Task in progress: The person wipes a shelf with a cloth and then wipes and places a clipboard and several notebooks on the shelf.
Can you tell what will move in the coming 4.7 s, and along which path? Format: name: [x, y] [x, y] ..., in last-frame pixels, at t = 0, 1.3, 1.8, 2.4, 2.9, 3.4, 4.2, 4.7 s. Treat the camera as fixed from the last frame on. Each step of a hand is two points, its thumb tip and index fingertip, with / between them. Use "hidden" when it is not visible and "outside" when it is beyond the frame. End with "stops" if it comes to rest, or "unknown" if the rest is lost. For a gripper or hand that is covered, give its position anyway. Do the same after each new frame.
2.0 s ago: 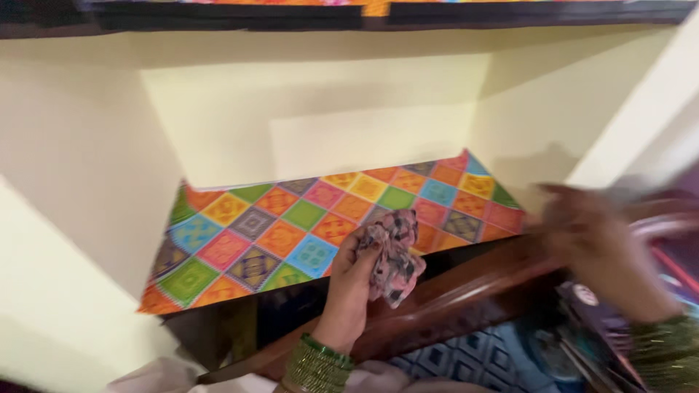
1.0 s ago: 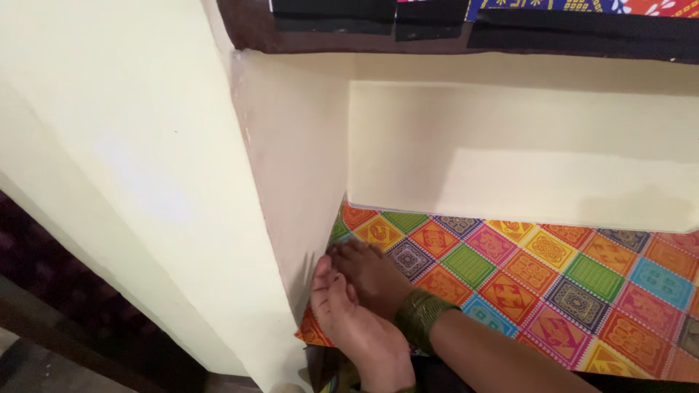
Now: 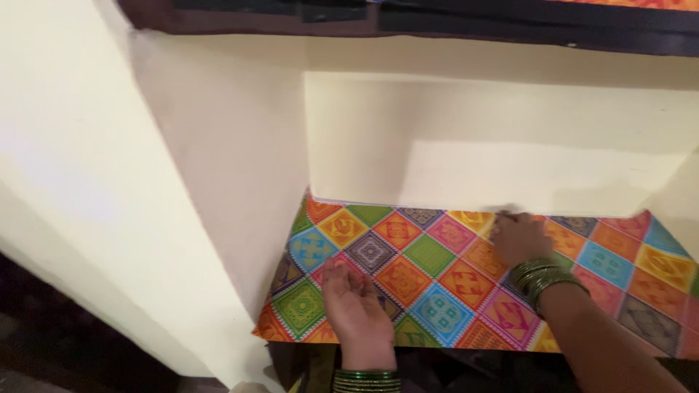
pink and black patterned cloth: [506, 221] [319, 207] [334, 235] [350, 241] [347, 240] [339, 228] [422, 224] [660, 283]
left hand: [339, 267]/[330, 258] [292, 280]/[280, 269] [304, 281]/[292, 274] [304, 314]/[270, 325] [307, 306]/[268, 318] [372, 250]/[333, 226] [436, 279]/[417, 238] [511, 353]/[519, 314]
right hand: [492, 229]/[495, 219] [318, 223]/[314, 204] [331, 250]/[326, 228] [352, 250]/[342, 235] [350, 250]/[339, 235] [342, 254]/[330, 226] [424, 247]/[411, 221] [641, 288]/[664, 294]

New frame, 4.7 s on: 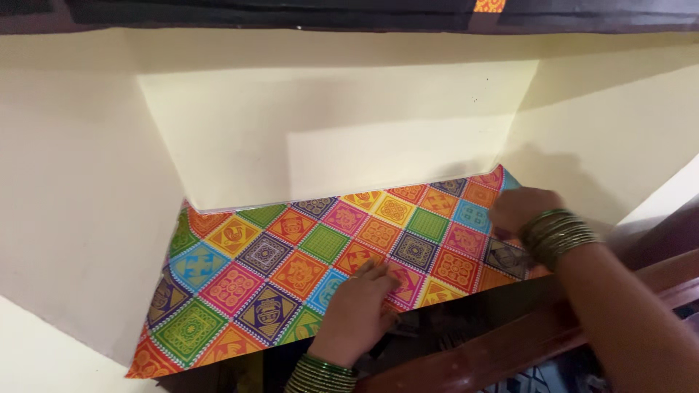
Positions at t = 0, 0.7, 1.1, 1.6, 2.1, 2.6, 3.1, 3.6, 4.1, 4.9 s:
pink and black patterned cloth: [503, 227] [531, 222] [546, 220] [311, 237] [350, 230] [441, 203] [288, 233] [388, 203] [470, 190] [533, 263]
left hand: [397, 320]/[399, 284] [393, 315]/[394, 288] [398, 316]/[392, 288] [299, 272]/[276, 245] [292, 268]/[267, 246] [321, 284]/[289, 250] [317, 285]/[275, 250] [319, 290]/[287, 261] [319, 292]/[288, 260] [321, 279]/[282, 253]
right hand: [492, 235]/[508, 235] [543, 268]/[553, 248] [529, 226]/[544, 223] [307, 255]/[317, 245] [330, 269]/[332, 251] [426, 212]/[425, 196] [289, 243]/[267, 230] [387, 217]/[384, 200] [468, 206]/[466, 202] [514, 250]/[526, 243]

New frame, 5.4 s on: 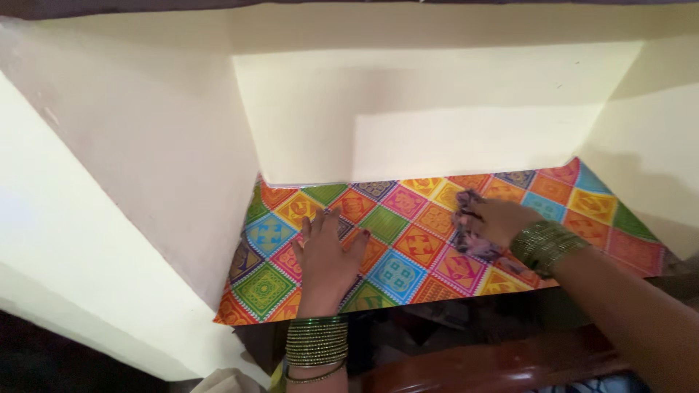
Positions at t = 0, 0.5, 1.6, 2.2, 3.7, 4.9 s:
pink and black patterned cloth: [475, 229] [424, 199] [334, 310] [353, 270] [419, 194] [378, 246]
left hand: [366, 236]/[334, 208] [322, 220]/[303, 194] [311, 219]/[296, 196] [337, 221]/[323, 198] [417, 249]/[405, 229] [358, 235]/[355, 229]
right hand: [463, 219]/[476, 212] [423, 222]/[425, 202] [353, 310]/[324, 313] [349, 285]/[331, 261] [431, 201]/[414, 177] [375, 231]/[370, 216]

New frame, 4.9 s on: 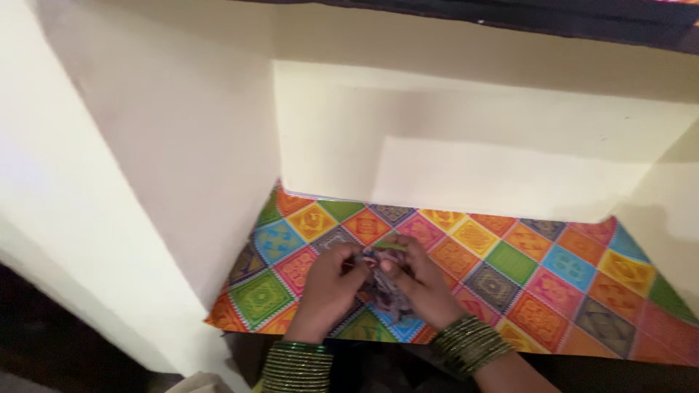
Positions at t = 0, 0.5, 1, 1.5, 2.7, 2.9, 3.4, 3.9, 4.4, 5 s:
pink and black patterned cloth: [384, 279] [396, 267] [310, 263] [349, 269] [321, 224] [360, 218] [484, 229] [572, 236] [637, 301] [340, 267]
left hand: [364, 265]/[362, 256] [329, 249]/[312, 226] [278, 234]/[269, 214] [313, 246]/[300, 226] [342, 270]/[325, 229] [369, 282]/[353, 236] [409, 306]/[379, 253] [413, 313]/[387, 267] [406, 299]/[381, 268] [337, 246]/[318, 210]
right hand: [383, 263]/[380, 244] [402, 254]/[397, 240] [306, 267]/[309, 250] [353, 296]/[343, 270] [327, 254]/[318, 224] [366, 245]/[355, 221] [480, 246]/[479, 230] [567, 250]/[563, 240] [623, 307]/[629, 298] [341, 290]/[334, 264]

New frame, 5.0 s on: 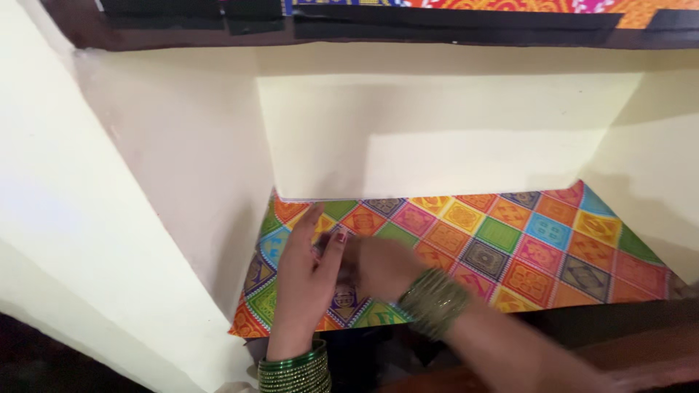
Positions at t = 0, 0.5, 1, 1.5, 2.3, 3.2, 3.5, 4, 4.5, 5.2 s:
pink and black patterned cloth: [345, 258] [362, 266] [528, 247] [410, 216] [316, 303] [485, 243] [402, 268] [469, 247] [509, 225] [416, 220]
left hand: [342, 236]/[319, 208] [345, 245]/[325, 213] [336, 246]/[319, 216] [289, 229]/[277, 206] [282, 231]/[273, 211] [401, 269]/[378, 240] [395, 266]/[385, 244] [407, 275]/[398, 249] [413, 280]/[404, 253] [424, 302]/[407, 258]
right hand: [350, 277]/[339, 256] [362, 301]/[354, 270] [534, 265]/[524, 258] [415, 237]/[407, 225] [303, 334]/[287, 314] [487, 253]/[478, 238] [414, 289]/[392, 255] [478, 273]/[471, 254] [506, 230]/[513, 236] [426, 237]/[425, 225]

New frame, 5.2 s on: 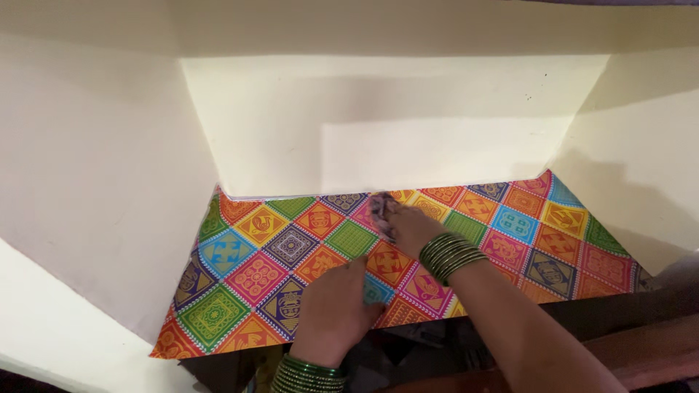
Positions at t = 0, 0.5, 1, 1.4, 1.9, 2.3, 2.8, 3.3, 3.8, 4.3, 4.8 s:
pink and black patterned cloth: [383, 214] [460, 199] [552, 233] [537, 255] [690, 330] outside outside outside outside outside outside
left hand: [380, 307]/[364, 259] [379, 311]/[367, 268] [376, 304]/[359, 271] [376, 299]/[360, 258] [491, 344]/[474, 281] outside outside outside outside outside outside
right hand: [394, 232]/[393, 218] [458, 210]/[464, 218] [550, 246]/[547, 236] [549, 278]/[553, 268] outside outside outside outside outside outside outside

